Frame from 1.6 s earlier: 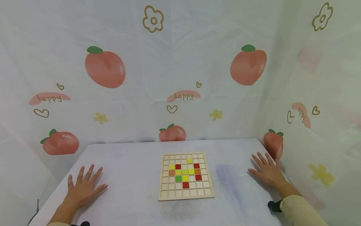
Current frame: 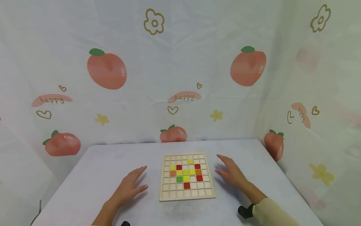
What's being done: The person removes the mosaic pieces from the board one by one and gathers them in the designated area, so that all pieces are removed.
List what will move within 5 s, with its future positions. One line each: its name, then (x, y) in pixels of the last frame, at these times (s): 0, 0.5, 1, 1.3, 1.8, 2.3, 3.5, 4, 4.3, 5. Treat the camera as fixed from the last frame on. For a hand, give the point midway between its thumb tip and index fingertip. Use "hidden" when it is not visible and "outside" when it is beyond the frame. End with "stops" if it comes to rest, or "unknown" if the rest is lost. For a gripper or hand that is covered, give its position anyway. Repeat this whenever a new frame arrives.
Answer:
red square mosaic tile: (197, 166) (197, 166) (197, 166) (197, 166) (197, 166) (197, 165) (204, 159) (210, 158) stops
left hand: (144, 177) (155, 175) (162, 177) stops
right hand: (215, 164) (207, 163) (197, 165) (195, 167) (195, 168) (195, 167) (203, 160) (210, 159) stops

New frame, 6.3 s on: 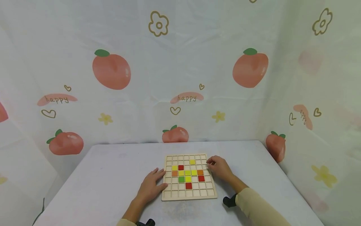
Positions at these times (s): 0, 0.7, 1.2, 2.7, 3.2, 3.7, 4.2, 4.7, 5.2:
orange square mosaic tile: (200, 173) (200, 173) (200, 172) (200, 172) (200, 169) (205, 167) (212, 164) (218, 162) (221, 161)
right hand: (207, 165) (199, 171) (199, 173) (196, 173) (196, 171) (202, 168) (210, 166) (216, 163) (219, 161)

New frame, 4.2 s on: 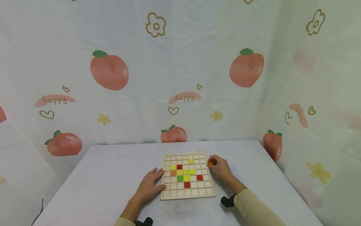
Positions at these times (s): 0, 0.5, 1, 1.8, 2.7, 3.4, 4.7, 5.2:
orange square mosaic tile: (210, 163) (215, 161) (218, 160) (219, 158) (218, 158) hidden (219, 158) (219, 158)
right hand: (208, 165) (214, 162) (217, 160) (218, 159) (218, 158) (215, 160) (199, 173) (198, 179)

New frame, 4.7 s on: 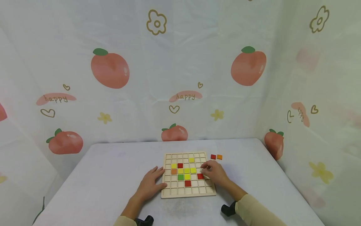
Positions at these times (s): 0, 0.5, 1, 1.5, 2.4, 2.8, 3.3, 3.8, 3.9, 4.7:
red square mosaic tile: (200, 176) (200, 176) (201, 177) (200, 176) (201, 177) (201, 176) (201, 175) (203, 171) (204, 171) (217, 164)
right hand: (200, 171) (199, 178) (199, 179) (199, 179) (199, 178) (198, 178) (199, 176) (202, 172) (203, 172) (216, 165)

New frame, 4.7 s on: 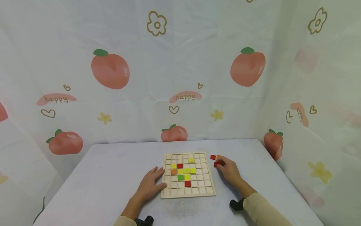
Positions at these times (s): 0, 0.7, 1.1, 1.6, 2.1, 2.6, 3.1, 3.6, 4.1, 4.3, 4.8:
red square mosaic tile: (217, 164) (223, 160) stops
right hand: (216, 165) (223, 160) (225, 159) (226, 158) (225, 158) (226, 157) (223, 155) (218, 153) (207, 153) (203, 154) (195, 158)

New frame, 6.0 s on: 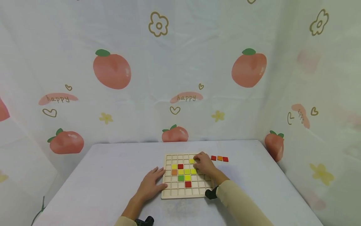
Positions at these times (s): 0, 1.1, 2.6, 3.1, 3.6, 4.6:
yellow square mosaic tile: (192, 161) (191, 161) (199, 156) (206, 153) (215, 153) (230, 156)
right hand: (192, 163) (191, 161) (198, 156) (206, 154) (215, 153) (231, 156)

